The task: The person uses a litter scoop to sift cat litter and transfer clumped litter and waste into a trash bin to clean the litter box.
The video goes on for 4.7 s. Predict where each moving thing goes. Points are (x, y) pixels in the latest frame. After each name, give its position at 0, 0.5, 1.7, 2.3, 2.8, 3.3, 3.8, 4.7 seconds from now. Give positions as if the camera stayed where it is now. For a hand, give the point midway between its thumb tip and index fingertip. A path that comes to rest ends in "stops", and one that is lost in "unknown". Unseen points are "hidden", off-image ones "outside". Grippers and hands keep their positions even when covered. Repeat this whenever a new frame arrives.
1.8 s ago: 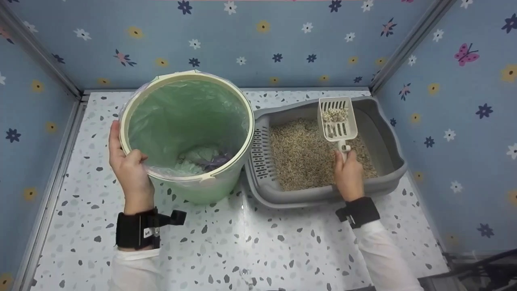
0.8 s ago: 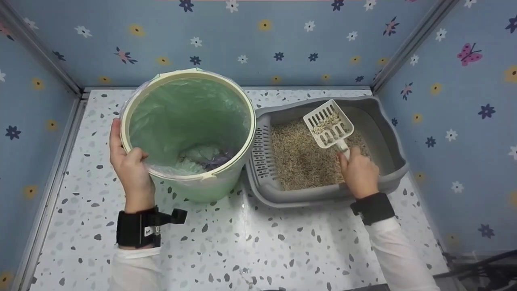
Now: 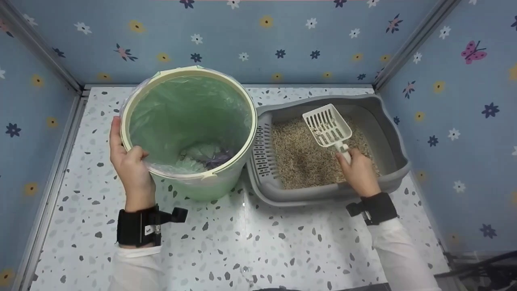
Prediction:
white slotted litter scoop: (332, 133) (330, 132) (331, 131) (326, 101) (277, 88) (227, 111) (229, 112) (313, 99)
right hand: (336, 153) (333, 153) (341, 148) (342, 123) (305, 102) (259, 107) (263, 105) (331, 121)

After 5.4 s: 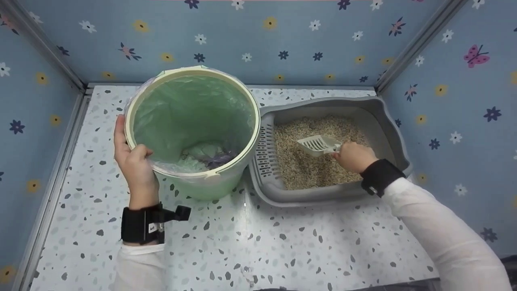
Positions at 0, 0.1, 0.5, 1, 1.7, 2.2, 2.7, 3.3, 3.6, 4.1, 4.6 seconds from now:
white slotted litter scoop: (325, 146) (323, 149) (318, 147) (314, 142) (313, 139) (312, 137) (314, 132) (321, 129) stops
right hand: (333, 155) (332, 156) (326, 150) (320, 146) unknown

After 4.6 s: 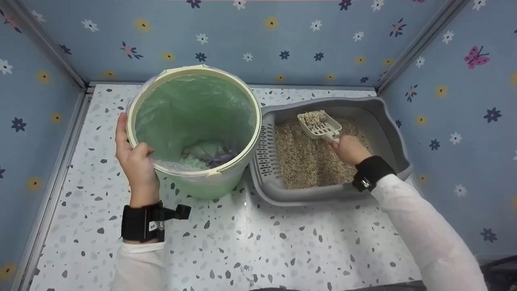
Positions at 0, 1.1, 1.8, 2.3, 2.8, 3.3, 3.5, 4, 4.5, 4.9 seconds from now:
white slotted litter scoop: (322, 128) (333, 123) (343, 119) (338, 123) (335, 125) stops
right hand: (327, 143) (336, 144) (343, 143) (344, 145) (344, 146) (341, 148) (338, 150) (333, 152) (337, 153) (340, 151)

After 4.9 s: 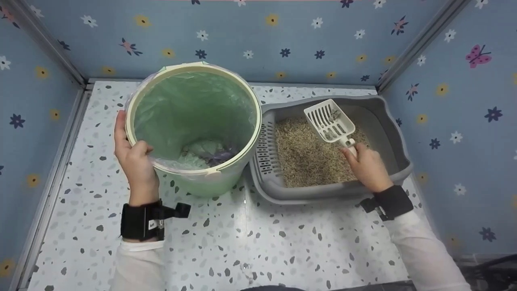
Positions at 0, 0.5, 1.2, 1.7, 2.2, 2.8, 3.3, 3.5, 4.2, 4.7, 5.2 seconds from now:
white slotted litter scoop: (334, 128) (331, 122) (308, 93) (267, 87) (233, 84) (240, 82) (272, 77) (286, 75) (311, 101) (309, 127) (311, 139)
right hand: (340, 149) (342, 142) (325, 115) (292, 104) (270, 88) (283, 90) (306, 88) (317, 88) (332, 111) (327, 130) (325, 137)

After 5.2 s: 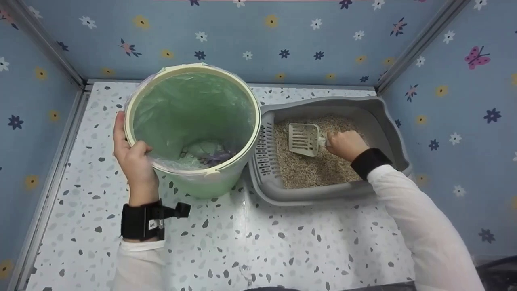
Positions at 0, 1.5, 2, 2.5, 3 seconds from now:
right hand: (325, 138) (327, 145) (327, 152) (326, 151) unknown

